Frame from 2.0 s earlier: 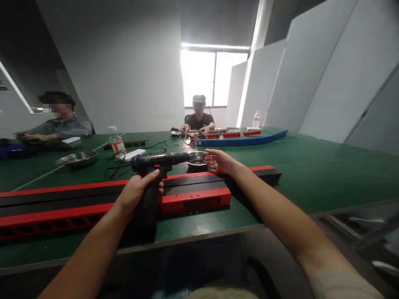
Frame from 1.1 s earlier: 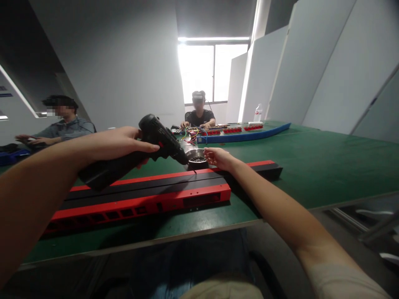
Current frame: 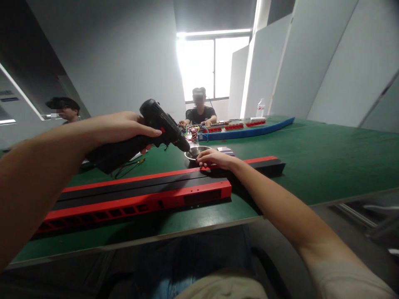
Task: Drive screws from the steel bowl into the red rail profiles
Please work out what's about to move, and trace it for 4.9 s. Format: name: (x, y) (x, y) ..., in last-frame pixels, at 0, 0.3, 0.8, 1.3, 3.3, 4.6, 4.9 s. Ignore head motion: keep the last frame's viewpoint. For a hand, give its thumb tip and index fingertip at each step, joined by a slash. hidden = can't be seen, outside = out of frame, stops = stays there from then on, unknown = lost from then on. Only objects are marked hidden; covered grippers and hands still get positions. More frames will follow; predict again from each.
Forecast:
black cordless drill: (153, 126) (154, 126) (163, 126) (172, 126) hidden (155, 159) (153, 159)
right hand: (197, 162)/(199, 163) (197, 164)/(198, 164) (197, 162)/(196, 164) (197, 162)/(197, 164) (248, 152)/(248, 155) (201, 157)/(202, 156) unknown

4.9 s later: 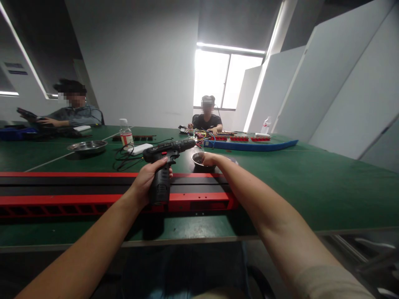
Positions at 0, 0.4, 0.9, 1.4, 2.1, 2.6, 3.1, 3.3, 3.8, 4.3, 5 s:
black cordless drill: (163, 158) (164, 157) (166, 159) (168, 160) (170, 161) (169, 160) (170, 161) (170, 161) (161, 146) (189, 130) (211, 124)
left hand: (168, 159)/(171, 164) (168, 160)/(170, 164) (171, 162)/(173, 168) (174, 164)/(174, 168) (175, 164)/(175, 171) (174, 164)/(174, 171) (175, 165)/(175, 171) (176, 165)/(176, 172) (165, 155)/(162, 153) (186, 128)/(181, 124) (202, 135)/(197, 124)

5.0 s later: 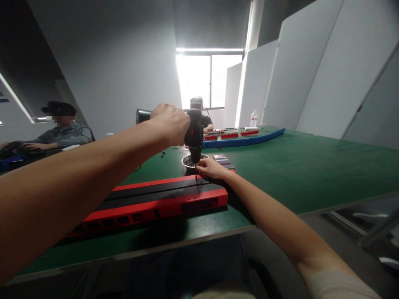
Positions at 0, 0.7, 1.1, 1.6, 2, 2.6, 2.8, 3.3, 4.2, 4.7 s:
black cordless drill: (191, 127) (191, 128) (192, 128) (182, 132) (170, 143) (151, 161) (156, 162) (156, 169) stops
left hand: (184, 139)/(178, 130) (184, 141)/(179, 131) (184, 140)/(179, 129) (173, 151)/(171, 137) unknown
right hand: (195, 169)/(196, 173) (196, 169)/(197, 173) (196, 169)/(198, 174) (204, 160)/(210, 165) (221, 164)/(224, 167) (207, 170)/(208, 171) (203, 170)/(204, 174) (199, 164)/(200, 163) (197, 168)/(189, 166) (198, 157)/(200, 158)

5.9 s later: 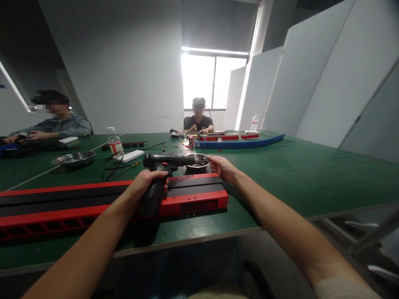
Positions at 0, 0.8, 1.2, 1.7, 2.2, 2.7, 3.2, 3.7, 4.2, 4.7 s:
black cordless drill: (161, 169) (160, 168) (160, 168) (158, 167) (164, 170) (170, 151) (212, 129) (215, 128) (213, 128) (208, 130)
left hand: (169, 174)/(167, 179) (169, 174)/(168, 180) (167, 171)/(168, 178) (164, 170)/(166, 176) (169, 176)/(166, 184) (179, 161)/(174, 165) (205, 146)/(202, 132) (206, 143)/(203, 129) (203, 144)/(203, 130) (202, 147)/(203, 139)
right hand: (207, 158)/(206, 159) (207, 161)/(207, 162) (207, 161)/(209, 161) (208, 159)/(209, 160) (207, 165)/(207, 167) (204, 164)/(204, 167) (204, 165)/(207, 166) (204, 163)/(207, 167) (208, 163)/(209, 163) (206, 165)/(208, 168)

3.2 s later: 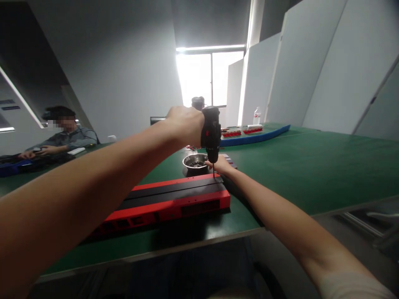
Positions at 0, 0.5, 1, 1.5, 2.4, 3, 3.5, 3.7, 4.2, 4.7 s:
black cordless drill: (208, 128) (210, 126) (208, 126) (203, 129) (150, 171) (149, 169) (150, 170) (150, 170) (153, 173) (154, 173)
left hand: (202, 146)/(198, 131) (203, 143)/(199, 128) (199, 144)/(199, 129) (198, 148)/(199, 139) (161, 173)/(162, 179) (159, 172)/(161, 175) (159, 173)/(164, 176) (160, 174)/(163, 179) (160, 177)/(163, 181) (162, 178)/(163, 182)
right hand: (205, 164)/(208, 165) (205, 163)/(208, 166) (209, 163)/(210, 162) (207, 164)/(209, 167) (206, 163)/(207, 165) (196, 169)/(197, 165) (195, 163)/(199, 163) (196, 158)/(199, 160) (208, 157)/(208, 160) (209, 158)/(209, 159)

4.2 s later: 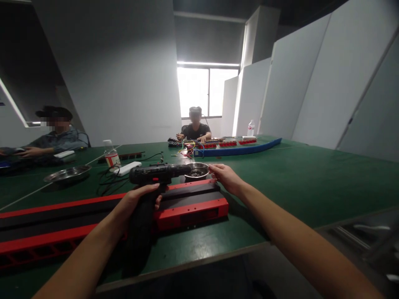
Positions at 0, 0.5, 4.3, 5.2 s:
black cordless drill: (152, 182) (152, 182) (172, 163) (149, 181)
left hand: (159, 187)/(161, 191) (161, 188)/(162, 193) (177, 173)/(175, 167) (156, 183)/(156, 189)
right hand: (208, 167)/(208, 170) (209, 168)/(208, 170) (202, 176)/(202, 179) (205, 170)/(209, 176)

